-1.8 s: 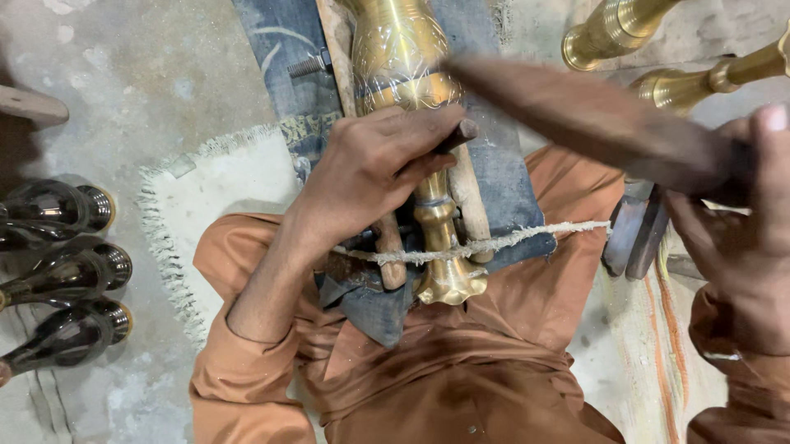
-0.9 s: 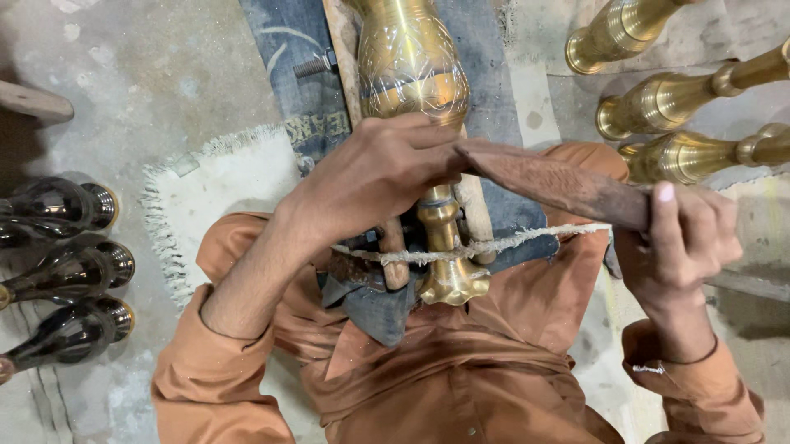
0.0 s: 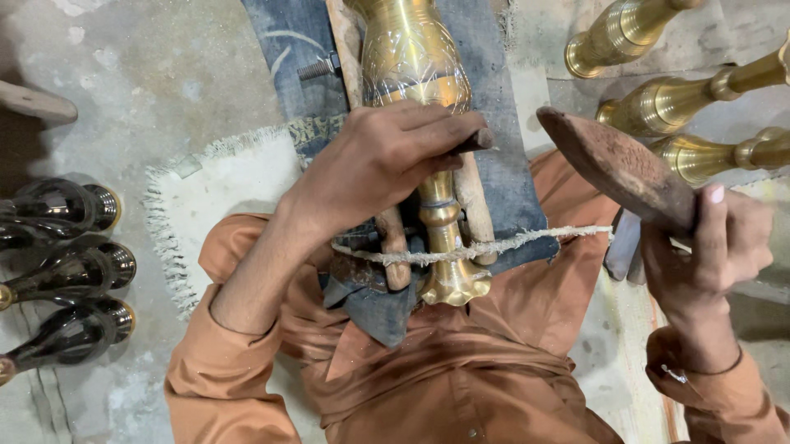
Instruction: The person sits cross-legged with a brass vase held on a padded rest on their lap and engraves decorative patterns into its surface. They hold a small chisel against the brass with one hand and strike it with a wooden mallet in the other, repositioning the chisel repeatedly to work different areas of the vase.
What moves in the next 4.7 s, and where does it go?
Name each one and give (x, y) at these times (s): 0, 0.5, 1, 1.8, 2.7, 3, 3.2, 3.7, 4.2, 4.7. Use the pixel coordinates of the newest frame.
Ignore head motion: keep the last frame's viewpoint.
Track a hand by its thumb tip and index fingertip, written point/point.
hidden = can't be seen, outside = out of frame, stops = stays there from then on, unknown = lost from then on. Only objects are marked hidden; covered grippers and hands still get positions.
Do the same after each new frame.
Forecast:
wooden mallet: (630, 176) (638, 161) (639, 81) (553, 100) (597, 85) (607, 76) (570, 125) (504, 107) (459, 111) (474, 87)
small metal chisel: (464, 144) (466, 156) (427, 152) (408, 150) (413, 139) (422, 142) (418, 163) (402, 165) (386, 167) (371, 169)
left hand: (460, 167)/(479, 119) (457, 172)/(479, 138) (424, 169)/(432, 138) (421, 155)/(413, 140) (432, 160)/(420, 110) (431, 164)/(429, 117) (429, 167)/(434, 131) (416, 162)/(401, 144) (401, 166)/(374, 150) (397, 165)/(363, 150)
right hand: (669, 209)/(714, 188) (691, 201)/(736, 187) (667, 150)/(680, 104) (647, 60)/(623, 55) (687, 98)/(683, 49) (676, 126)/(688, 63) (679, 136)/(692, 68) (622, 101)/(595, 38) (599, 100)/(507, 53) (608, 99)/(550, 37)

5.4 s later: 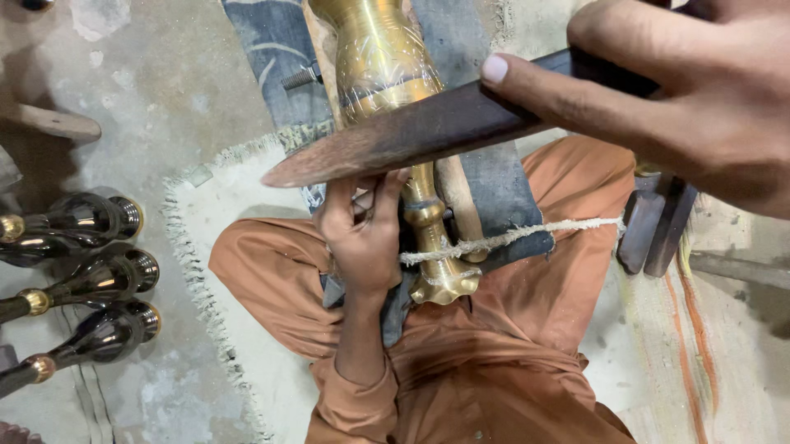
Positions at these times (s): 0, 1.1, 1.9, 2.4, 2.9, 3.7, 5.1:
wooden mallet: (469, 117) (569, 83) (600, 89) (529, 124) (643, 110) (604, 187) (570, 182)
small metal chisel: (368, 183) (382, 150) (445, 136) (450, 143) (461, 154) (358, 293) hidden
left hand: (398, 169)/(382, 159) (409, 158)/(380, 125) (440, 161)/(449, 116) (443, 167)/(452, 129) (444, 166)/(474, 126) (384, 278)/(378, 265) (409, 295)/(431, 263)
right hand: (583, 113)/(491, 48) (693, 93)/(696, 87) (629, 164)/(639, 108) (606, 173)/(651, 116) (591, 185)/(657, 125) (559, 255)/(575, 236) (542, 256)/(552, 232)

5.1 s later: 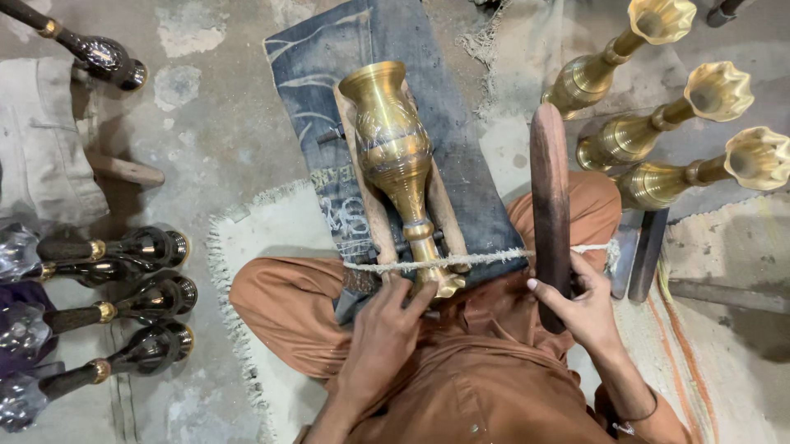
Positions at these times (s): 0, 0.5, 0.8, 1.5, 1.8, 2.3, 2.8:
wooden mallet: (551, 216) (553, 215) (566, 220) (557, 213) (556, 213) (547, 216) (579, 176)
small metal chisel: hidden (328, 210) (325, 114) (324, 112) (325, 117) (307, 119) (382, 207)
left hand: (413, 314)/(432, 285) (354, 196)/(345, 178) (353, 92)/(348, 73) (355, 99)/(345, 114) (353, 103)/(343, 116) (332, 119)/(318, 106) (396, 208)/(378, 185)
right hand: (532, 280)/(539, 260) (542, 282)/(545, 268) (552, 291)/(558, 276) (548, 289)/(553, 271) (548, 289)/(553, 273) (541, 290)/(546, 275) (570, 274)/(593, 200)

